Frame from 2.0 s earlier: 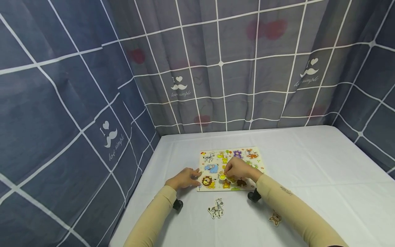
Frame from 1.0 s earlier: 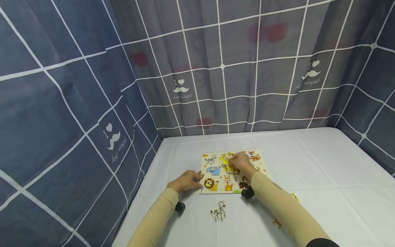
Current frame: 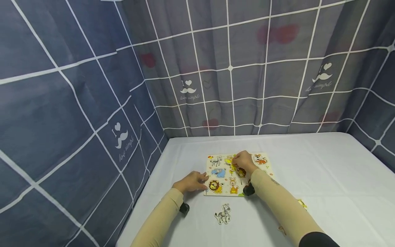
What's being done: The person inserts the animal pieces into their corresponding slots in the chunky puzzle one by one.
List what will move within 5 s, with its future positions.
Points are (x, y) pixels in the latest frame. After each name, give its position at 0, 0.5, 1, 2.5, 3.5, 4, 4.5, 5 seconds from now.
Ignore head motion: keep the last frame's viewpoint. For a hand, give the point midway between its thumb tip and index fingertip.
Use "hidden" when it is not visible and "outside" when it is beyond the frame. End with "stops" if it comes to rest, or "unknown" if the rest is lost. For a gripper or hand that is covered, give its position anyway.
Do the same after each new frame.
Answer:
right hand: (232, 163) (231, 163) (231, 163) (234, 159) (259, 178) (275, 192) (291, 205) (300, 211)

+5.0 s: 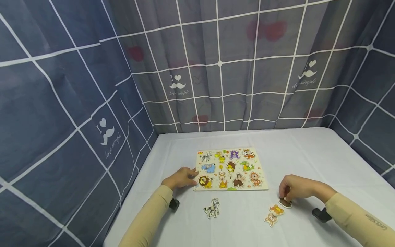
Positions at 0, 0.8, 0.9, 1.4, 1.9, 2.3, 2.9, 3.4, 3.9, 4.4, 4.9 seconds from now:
brown hedgehog puzzle piece: (286, 201) (286, 202) (286, 202) (281, 199) (271, 190) (262, 182) (254, 176) (246, 173) (240, 170) (234, 168) (232, 168)
right hand: (286, 203) (287, 206) (286, 206) (281, 202) (269, 193) (260, 183) (251, 175) (244, 172) (238, 169) (233, 168) (231, 168)

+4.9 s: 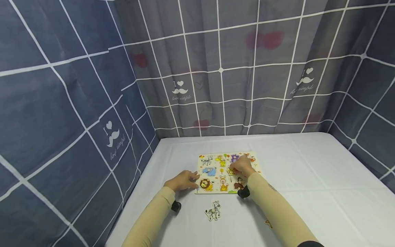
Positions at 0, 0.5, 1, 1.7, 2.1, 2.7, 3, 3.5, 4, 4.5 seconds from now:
right hand: (232, 171) (231, 170) (231, 171) (234, 171) (226, 182) (213, 206) (211, 213) stops

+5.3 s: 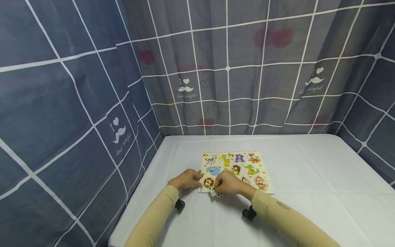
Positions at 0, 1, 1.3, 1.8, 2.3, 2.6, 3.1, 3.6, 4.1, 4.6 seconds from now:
striped zebra puzzle piece: (215, 189) (216, 171) (215, 167) (213, 164) (212, 162) stops
right hand: (215, 193) (216, 173) (215, 168) (214, 164) (212, 163) (210, 162) (211, 162) (215, 158) (232, 167) (263, 197)

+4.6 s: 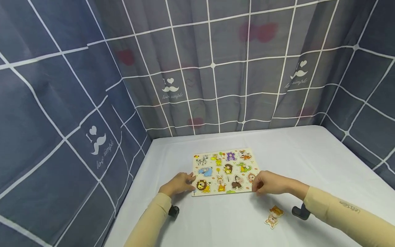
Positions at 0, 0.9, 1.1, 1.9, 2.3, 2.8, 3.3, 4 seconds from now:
orange kangaroo puzzle piece: (274, 216) (275, 218) (275, 219) (260, 205) (251, 198) (239, 188) (226, 184) (221, 184)
right hand: (255, 196) (277, 223) (277, 222) (256, 209) (247, 199) (236, 188) (224, 184) (219, 184)

